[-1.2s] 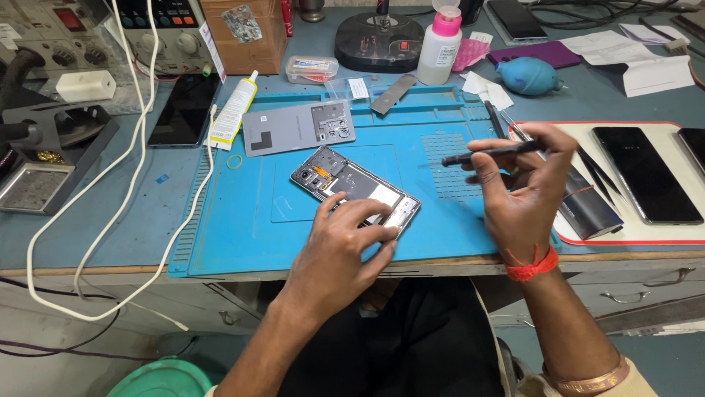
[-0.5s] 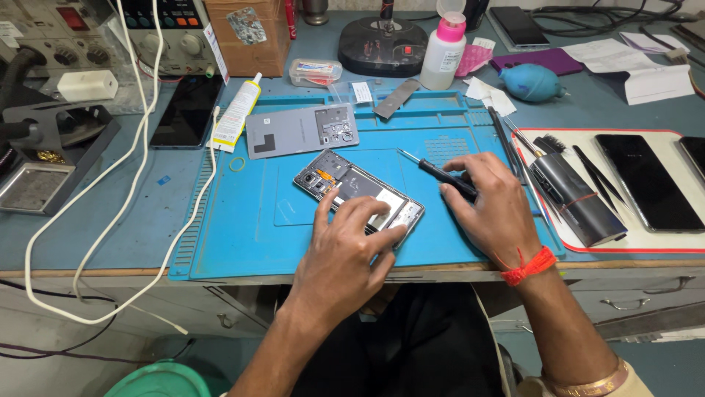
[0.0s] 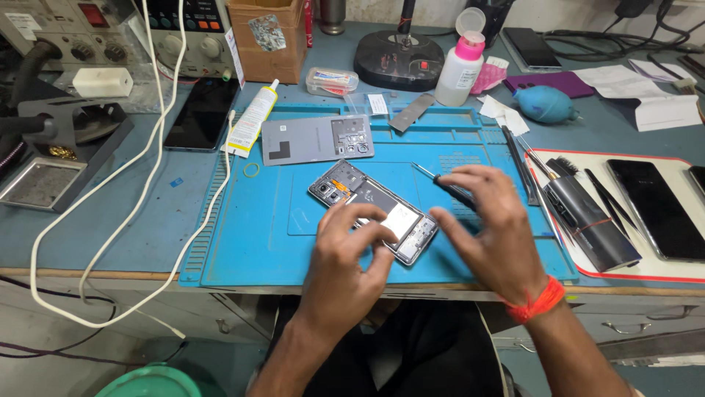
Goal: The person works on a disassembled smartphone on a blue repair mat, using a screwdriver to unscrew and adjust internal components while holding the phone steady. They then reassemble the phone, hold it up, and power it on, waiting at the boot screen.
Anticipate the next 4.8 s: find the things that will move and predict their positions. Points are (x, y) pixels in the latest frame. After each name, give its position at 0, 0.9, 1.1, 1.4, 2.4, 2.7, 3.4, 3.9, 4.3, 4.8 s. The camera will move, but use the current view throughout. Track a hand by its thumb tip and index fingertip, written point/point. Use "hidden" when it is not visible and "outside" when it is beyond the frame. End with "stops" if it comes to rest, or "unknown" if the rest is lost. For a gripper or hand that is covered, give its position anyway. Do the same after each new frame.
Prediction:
Infinix smartphone with its back cover off: (372, 211) (373, 161) (401, 157) (397, 166) (391, 165) stops
left hand: (384, 246)/(390, 241) (359, 198)/(313, 156) (379, 159)/(367, 118) (374, 155)/(367, 118) (362, 153)/(360, 118) (361, 154)/(359, 119) stops
right hand: (434, 213)/(447, 178) (404, 194)/(382, 169) (440, 159)/(390, 156) (438, 155)/(377, 157) (422, 161)/(373, 157) stops

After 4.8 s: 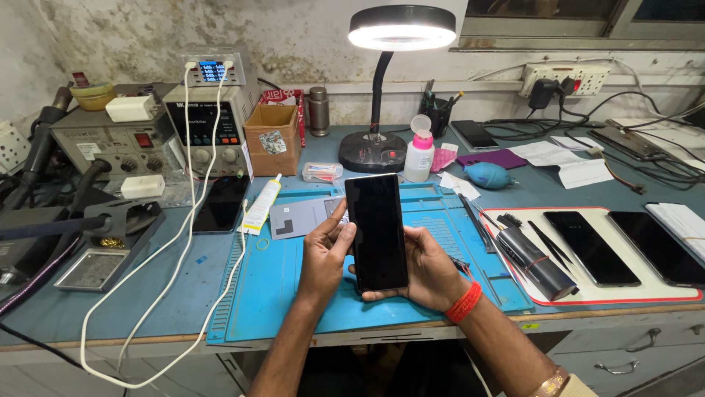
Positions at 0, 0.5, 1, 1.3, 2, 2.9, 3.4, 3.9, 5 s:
Infinix smartphone with its back cover off: (377, 233) (375, 232) (376, 233) (376, 232) (405, 212) (383, 225) stops
left hand: (352, 226)/(346, 200) (353, 226)/(347, 198) (356, 226)/(349, 195) (357, 227)/(348, 196) (381, 254)/(375, 217) (360, 225)/(361, 207) stops
right hand: (403, 226)/(362, 229) (403, 227)/(362, 231) (404, 223)/(361, 227) (405, 223)/(363, 227) (427, 210)/(386, 212) (413, 217)/(372, 218) stops

